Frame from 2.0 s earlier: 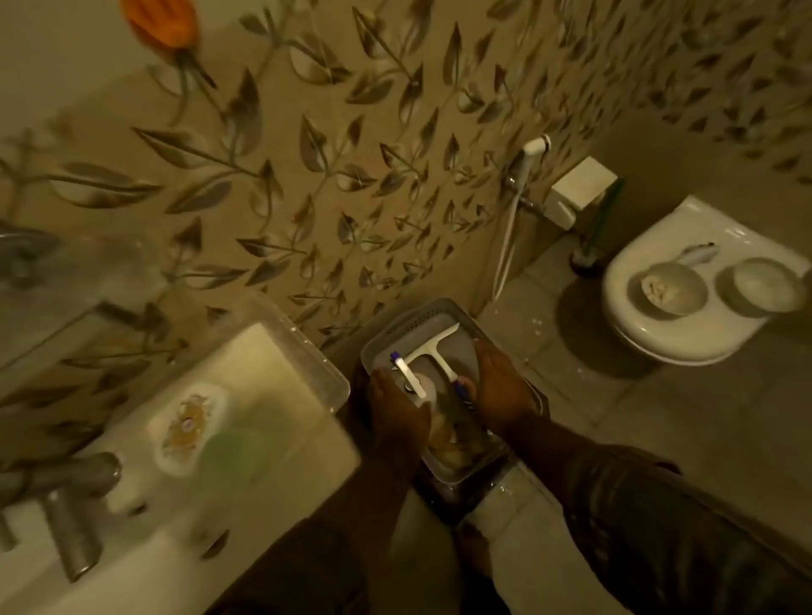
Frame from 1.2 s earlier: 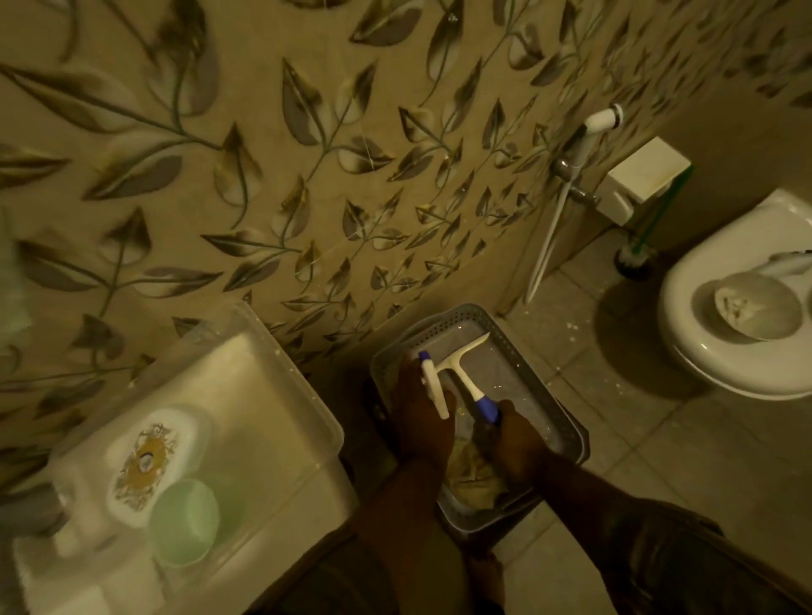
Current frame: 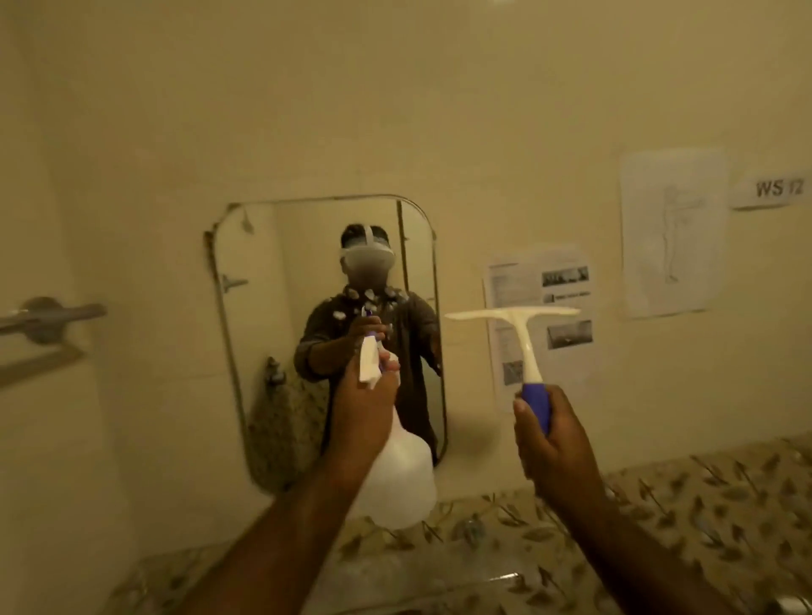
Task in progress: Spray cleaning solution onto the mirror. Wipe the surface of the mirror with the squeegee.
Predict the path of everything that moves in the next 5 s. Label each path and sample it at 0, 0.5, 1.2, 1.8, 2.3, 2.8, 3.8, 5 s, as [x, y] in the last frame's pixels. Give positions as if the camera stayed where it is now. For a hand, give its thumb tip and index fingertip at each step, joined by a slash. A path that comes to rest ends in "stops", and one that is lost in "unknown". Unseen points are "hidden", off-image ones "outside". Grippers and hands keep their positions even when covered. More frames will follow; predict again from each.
white spray bottle: [391, 450] [273, 378] [255, 494] [334, 405] [336, 463] [339, 445] [333, 447] [217, 420]
white squeegee with blue handle: [528, 355] [444, 270] [405, 276] [400, 291] [423, 491] [434, 257] [435, 472] [321, 273]
left hand: [393, 367]/[381, 345] [278, 281]/[277, 286] [268, 403]/[271, 410] [349, 314]/[350, 321] [346, 366]/[343, 378] [366, 342]/[365, 352] [344, 355]/[336, 357] [213, 315]/[226, 326]
right hand: [514, 406]/[511, 406] [432, 308]/[435, 314] [394, 304]/[394, 312] [392, 320]/[392, 321] [415, 518]/[427, 513] [422, 283]/[420, 295] [427, 498]/[431, 505] [313, 291]/[319, 292]

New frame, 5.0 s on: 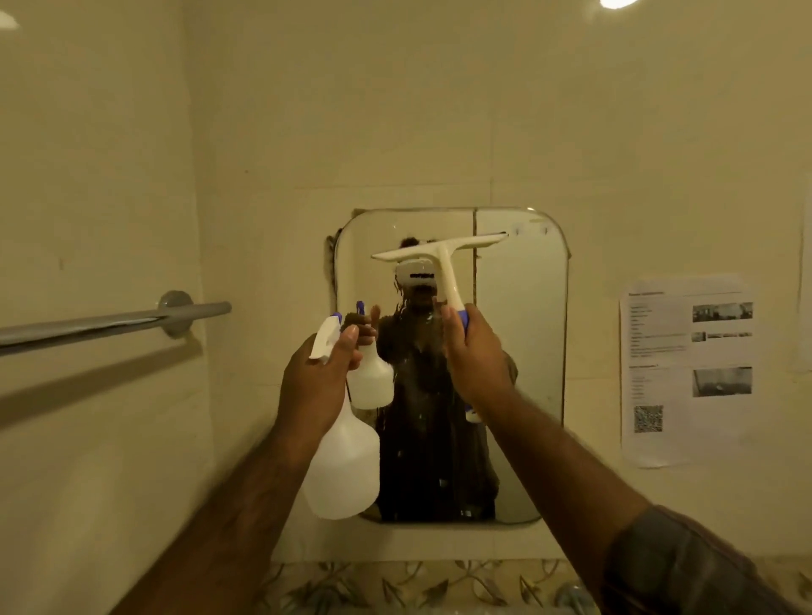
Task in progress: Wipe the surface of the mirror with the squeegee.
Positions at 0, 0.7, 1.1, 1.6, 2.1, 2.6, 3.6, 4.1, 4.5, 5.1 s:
white spray bottle: [340, 440] [339, 483] [339, 467] [313, 442] [291, 452] [288, 485] [399, 415] [426, 471] [416, 504] [413, 514]
white squeegee with blue handle: [452, 289] [465, 586] [481, 361] [404, 266] [385, 436] [415, 551] [504, 256] [549, 277] [556, 299] [547, 568]
left hand: [348, 326]/[350, 338] [353, 372]/[351, 379] [351, 348]/[349, 364] [317, 326]/[324, 346] [296, 345]/[303, 354] [304, 363]/[316, 387] [422, 302]/[431, 323] [457, 367]/[462, 391] [442, 408]/[440, 415] [421, 403]/[418, 418]
right hand: [445, 309]/[445, 309] [456, 601]/outside [475, 383]/[458, 399] [392, 280]/[392, 297] [377, 468]/[376, 474] [419, 595]/[410, 607] [496, 272]/[481, 288] [545, 298]/[530, 312] [549, 316]/[537, 329] [541, 591]/[539, 614]

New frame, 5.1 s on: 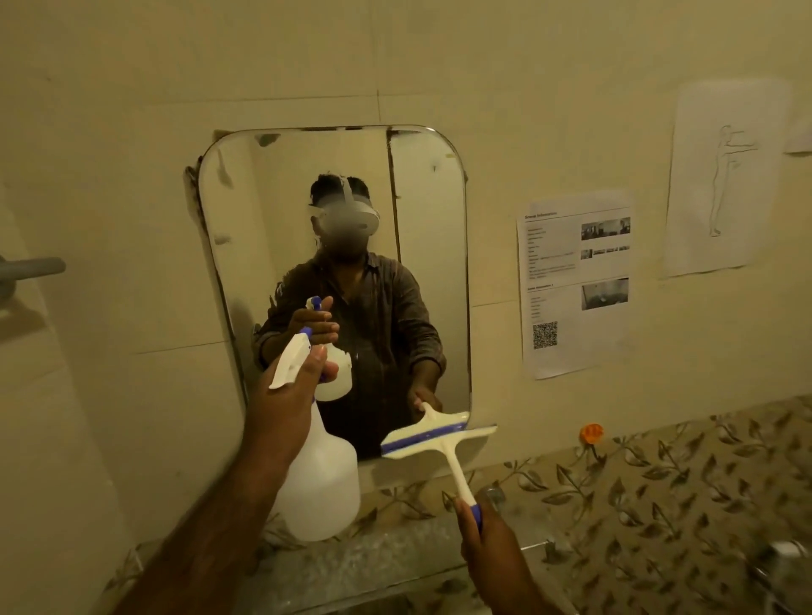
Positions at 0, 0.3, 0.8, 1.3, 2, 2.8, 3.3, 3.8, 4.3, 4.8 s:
white spray bottle: [315, 459] [287, 468] [210, 444] [221, 460] [179, 451] [158, 489] [198, 472] [241, 479] [269, 452] [292, 461]
white squeegee with blue handle: [459, 479] [460, 356] [359, 180] [395, 432] [302, 168] [327, 500] [376, 314] [429, 500] [452, 180] [466, 488]
left hand: [315, 346]/[313, 363] [293, 337]/[306, 359] [195, 310]/[227, 322] [207, 340]/[230, 357] [173, 313]/[206, 336] [149, 360]/[179, 375] [189, 347]/[212, 358] [232, 357]/[247, 365] [268, 334]/[269, 339] [289, 352]/[278, 347]
right hand: [454, 500]/[453, 519] [455, 379]/[438, 402] [346, 200]/[345, 214] [388, 469]/[390, 481] [289, 189]/[294, 208] [319, 537]/[331, 539] [364, 341]/[361, 351] [414, 524]/[415, 545] [438, 194]/[428, 210] [462, 514]/[463, 525]

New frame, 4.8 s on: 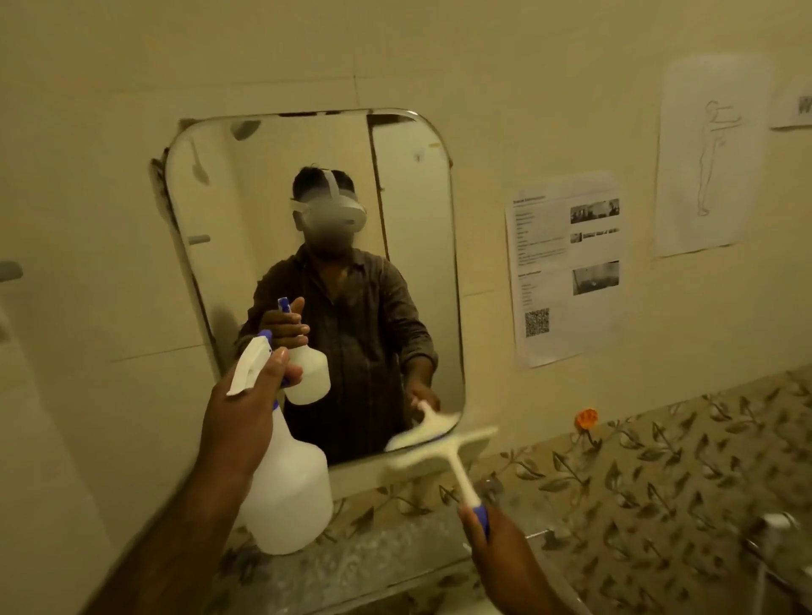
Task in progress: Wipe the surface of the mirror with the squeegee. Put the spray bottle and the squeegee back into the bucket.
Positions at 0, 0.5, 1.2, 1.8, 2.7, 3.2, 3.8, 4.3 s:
white spray bottle: [282, 467] [263, 462] [99, 495] [226, 511] [716, 559] outside outside outside
white squeegee with blue handle: [464, 482] [364, 226] [246, 259] [384, 520] outside outside outside outside
left hand: [272, 353]/[261, 348] [245, 340]/[264, 349] [80, 366]/[111, 374] [214, 392]/[233, 392] [709, 482]/[662, 472] outside/[683, 605] outside outside
right hand: [461, 509]/[462, 520] [356, 254]/[348, 269] [238, 297]/[252, 283] [376, 554]/[378, 569] outside outside outside outside

